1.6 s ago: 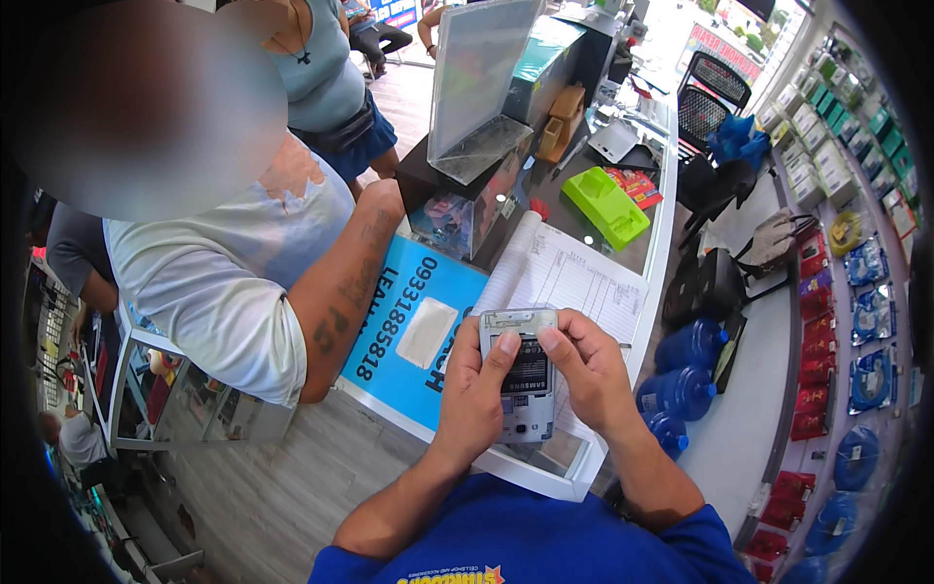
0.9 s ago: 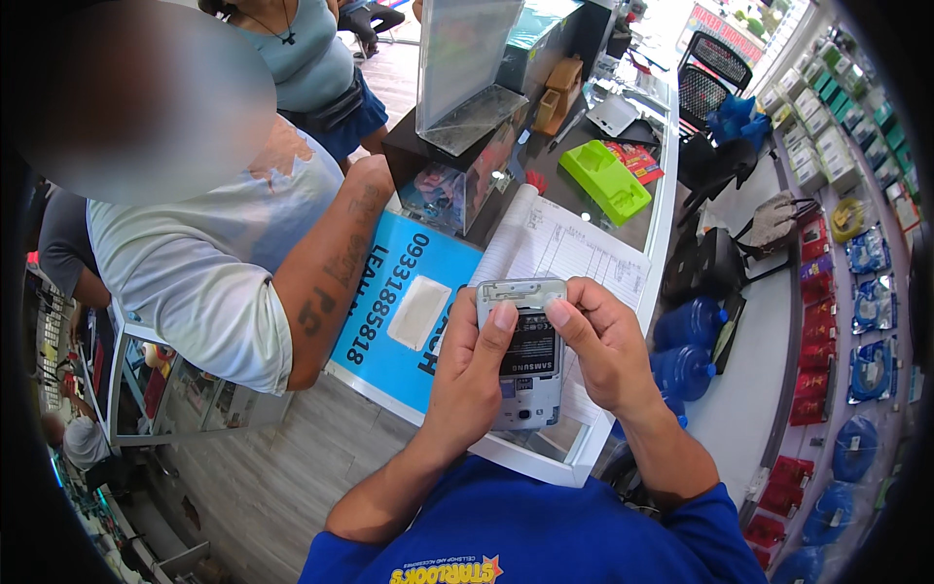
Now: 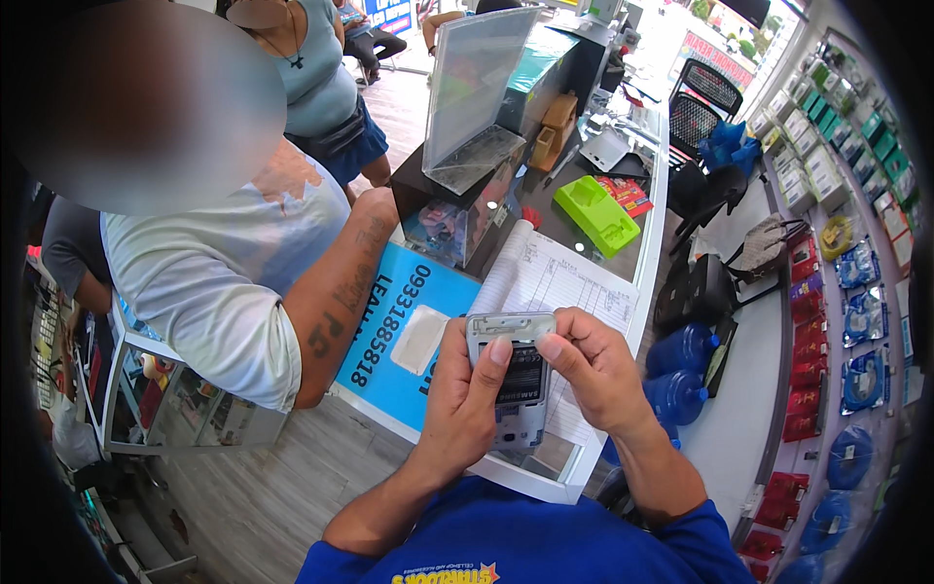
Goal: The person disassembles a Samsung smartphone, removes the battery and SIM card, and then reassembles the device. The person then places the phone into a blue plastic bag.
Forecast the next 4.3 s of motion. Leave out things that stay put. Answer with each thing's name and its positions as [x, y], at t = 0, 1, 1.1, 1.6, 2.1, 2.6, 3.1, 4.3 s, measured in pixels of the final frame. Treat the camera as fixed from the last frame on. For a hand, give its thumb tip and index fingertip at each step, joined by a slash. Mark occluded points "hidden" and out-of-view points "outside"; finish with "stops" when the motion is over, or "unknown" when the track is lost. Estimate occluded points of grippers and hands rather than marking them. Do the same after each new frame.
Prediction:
Samsung smartphone: [512, 380] [517, 376] [515, 377] [515, 380] [486, 385] [381, 534] outside [126, 539]
ballpoint pen: [613, 353] [613, 353] [613, 353] [613, 353] [613, 353] [573, 317] [222, 580] [93, 479]
left hand: [497, 341]/[507, 338] [509, 325]/[521, 318] [511, 329]/[521, 319] [536, 359]/[536, 347] [481, 352]/[485, 332] [333, 522]/[334, 495] [218, 571]/[218, 555] [121, 540]/[121, 536]
right hand: [545, 340]/[535, 347] [544, 329]/[536, 323] [540, 340]/[537, 327] [550, 373]/[543, 346] [585, 333]/[584, 309] [592, 313]/[590, 307] [254, 560]/[271, 556] [103, 477]/[108, 482]

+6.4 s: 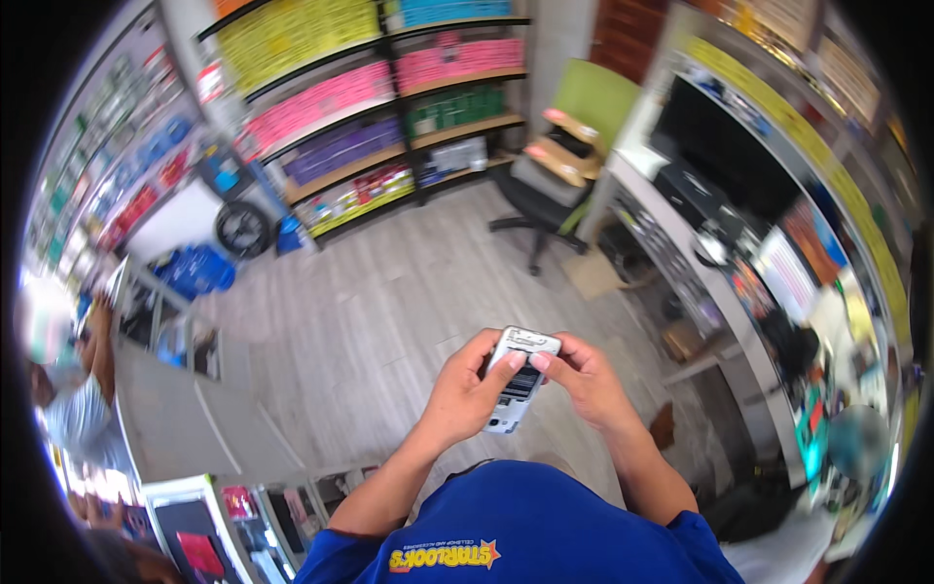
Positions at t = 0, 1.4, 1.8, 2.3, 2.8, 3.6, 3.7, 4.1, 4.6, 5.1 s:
Samsung smartphone: [518, 380] [156, 229] [118, 264] [108, 279] [104, 288] [99, 300] [99, 299] [101, 296] [98, 295] [91, 296]
silver phone back cover: hidden hidden [81, 330] [81, 330] [86, 346] [98, 300] [98, 299] [100, 296] [97, 294] [91, 295]
left hand: [523, 357]/[528, 348] [157, 216]/[148, 224] [116, 257]/[112, 272] [103, 279]/[105, 295] [99, 289]/[100, 304] [101, 293]/[99, 318] [101, 291]/[98, 317] [99, 293]/[97, 311] [94, 296]/[94, 310] [88, 292]/[89, 311]
right hand: [549, 358]/[536, 358] [165, 216]/[165, 223] [129, 235]/[133, 242] [88, 295]/[88, 303] [87, 343]/[83, 354] [101, 290]/[96, 297] [102, 289]/[97, 297] [105, 287]/[101, 295] [101, 293]/[96, 290] [96, 289]/[92, 290]

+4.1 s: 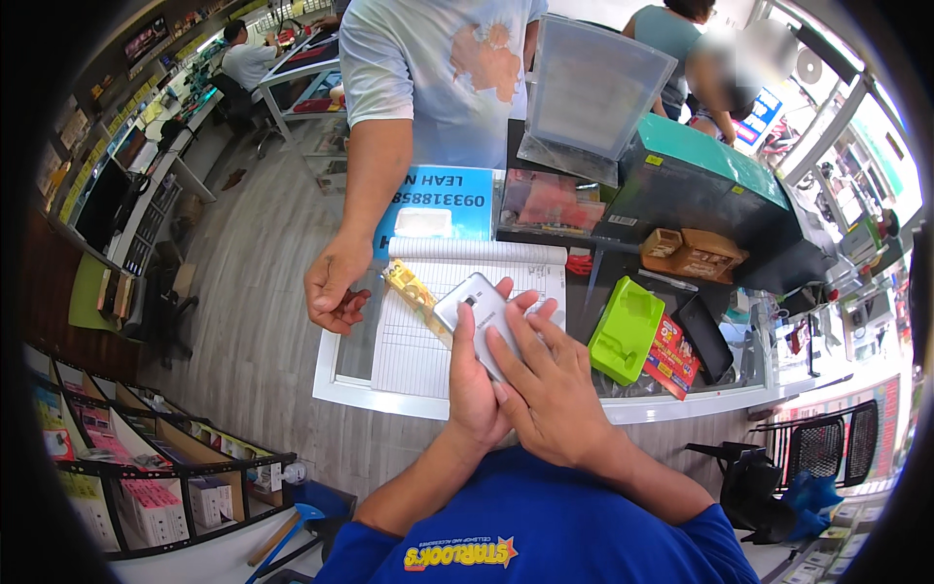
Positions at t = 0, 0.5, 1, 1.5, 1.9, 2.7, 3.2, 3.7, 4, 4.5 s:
Samsung smartphone: [483, 324] [504, 334] [525, 313] [529, 327] [526, 328] [583, 376] [562, 343] [604, 341] [609, 346] [601, 340]
silver phone back cover: [483, 321] [505, 332] [525, 311] [530, 326] [527, 327] [588, 373] [563, 342] hidden hidden hidden
left hand: [453, 308]/[508, 282] [496, 301]/[511, 274] [468, 264]/[529, 259] [471, 269]/[539, 245] [511, 328]/[503, 274] [565, 381]/[544, 365] [535, 319]/[528, 317] [586, 351]/[589, 339] [598, 364]/[604, 338] [590, 355]/[598, 331]
right hand: [505, 394]/[495, 338] [550, 391]/[534, 365] [553, 385]/[534, 346] [533, 323]/[513, 266] [574, 349]/[564, 339] [614, 394]/[606, 367] [613, 343]/[600, 296] [620, 342]/[625, 320] [618, 355]/[625, 322] [607, 352]/[613, 320]

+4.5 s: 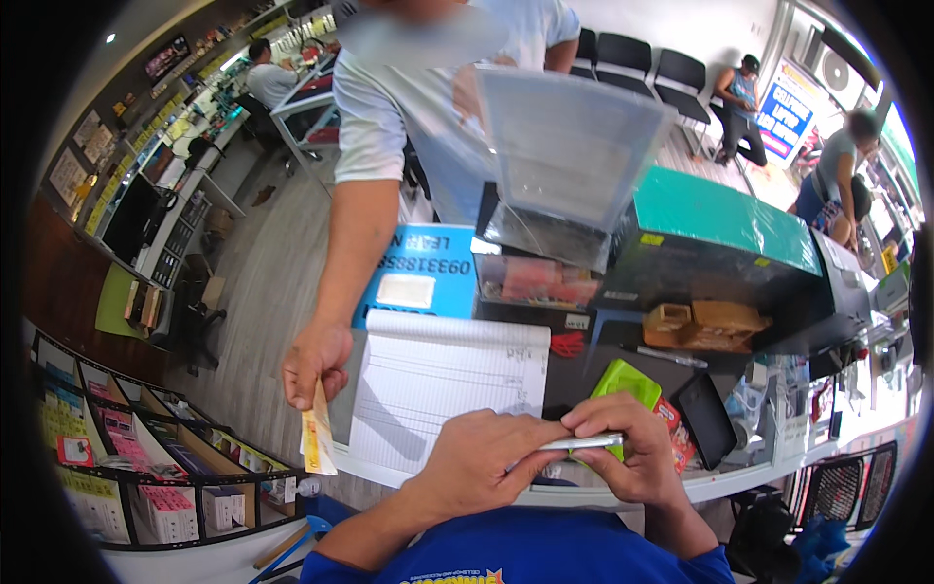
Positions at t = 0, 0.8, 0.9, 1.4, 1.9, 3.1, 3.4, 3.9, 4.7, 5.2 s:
Samsung smartphone: [566, 445] [556, 436] [548, 445] [547, 451] [542, 458] [544, 448] [531, 452] [533, 449] stops
left hand: [553, 457]/[565, 434] [541, 450]/[545, 430] [533, 448]/[532, 433] [549, 447]/[540, 424] [542, 452]/[538, 435] [520, 416]/[521, 413] [510, 410]/[513, 414] [505, 392]/[504, 403] [519, 403]/[524, 412] [506, 407]/[513, 408]
right hand: [572, 457]/[578, 429] [585, 444]/[580, 415] [573, 445]/[570, 416] [569, 449]/[567, 422] [556, 457]/[556, 430] [543, 426]/[552, 408] [537, 422]/[541, 405] [527, 414]/[538, 403] [541, 415]/[557, 406] [530, 419]/[549, 406]

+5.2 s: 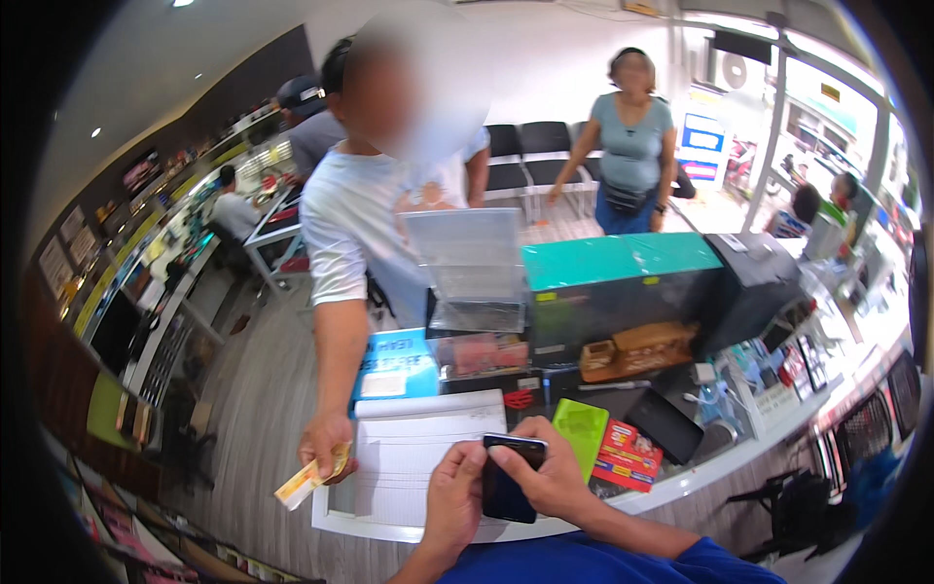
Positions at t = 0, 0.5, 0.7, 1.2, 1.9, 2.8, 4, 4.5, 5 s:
Samsung smartphone: [511, 479] [541, 446] [521, 440] [498, 441] [466, 481] [681, 432] [493, 455] [465, 434] [480, 431]
black phone case: [664, 425] [664, 425] [664, 425] [664, 425] [664, 425] [659, 390] [488, 450] [464, 436] [479, 431]
left hand: [474, 449]/[481, 452] [515, 466]/[515, 442] [494, 454]/[502, 429] [474, 449]/[487, 426] [443, 489]/[430, 454] [639, 382]/[634, 380] [478, 483]/[480, 476] [450, 482]/[408, 438] [431, 471]/[402, 439]
right hand: [494, 453]/[509, 443] [545, 440]/[552, 418] [544, 456]/[547, 424] [519, 456]/[527, 431] [507, 482]/[498, 464] [666, 472]/[700, 413] [512, 448]/[503, 430] [457, 431]/[480, 405] [676, 458]/[662, 452]

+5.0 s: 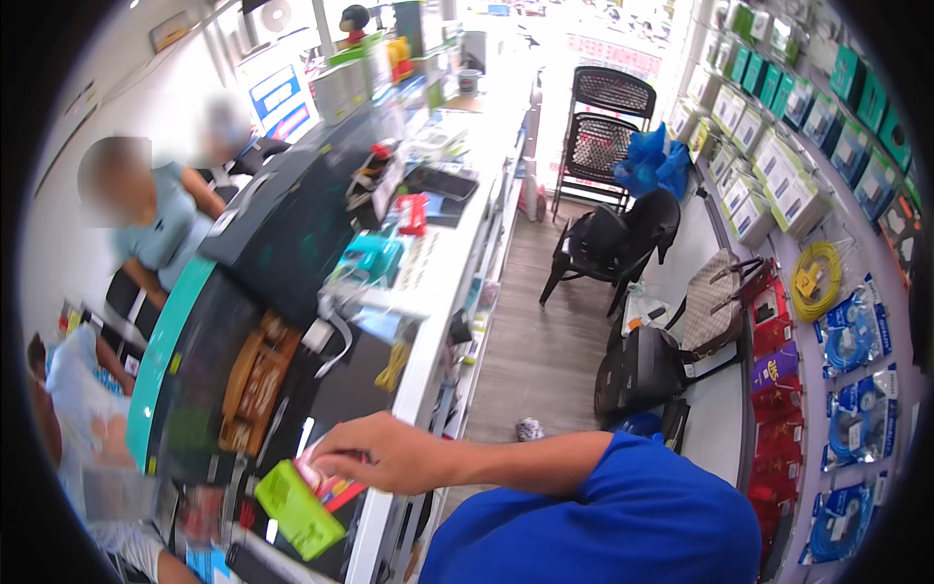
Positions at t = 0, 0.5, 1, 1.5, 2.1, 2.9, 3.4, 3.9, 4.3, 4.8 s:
blue plastic bag: [642, 161] [642, 161] [642, 161] [642, 161] [642, 161] [642, 161] [646, 161] [648, 142] [651, 162] [660, 177]
blue plastic bag: [673, 169] [673, 169] [673, 169] [671, 176] [675, 173] [664, 154] stops
left hand: outside [587, 226]/[583, 246] [629, 178]/[633, 186] [656, 179]/[656, 187] [672, 191]/[676, 200] [647, 162]/[651, 167] [632, 172]/[632, 175] [642, 145]/[641, 138] [632, 160]/[628, 154] [641, 182]/[636, 184]
right hand: [327, 467]/[326, 463] [593, 220]/[587, 240] [608, 251]/[598, 261] [618, 243]/[615, 255] [615, 229]/[612, 238] [616, 240]/[611, 247] [620, 248]/[613, 257] [640, 169]/[638, 173] [647, 191]/[650, 196] [640, 199]/[642, 204]

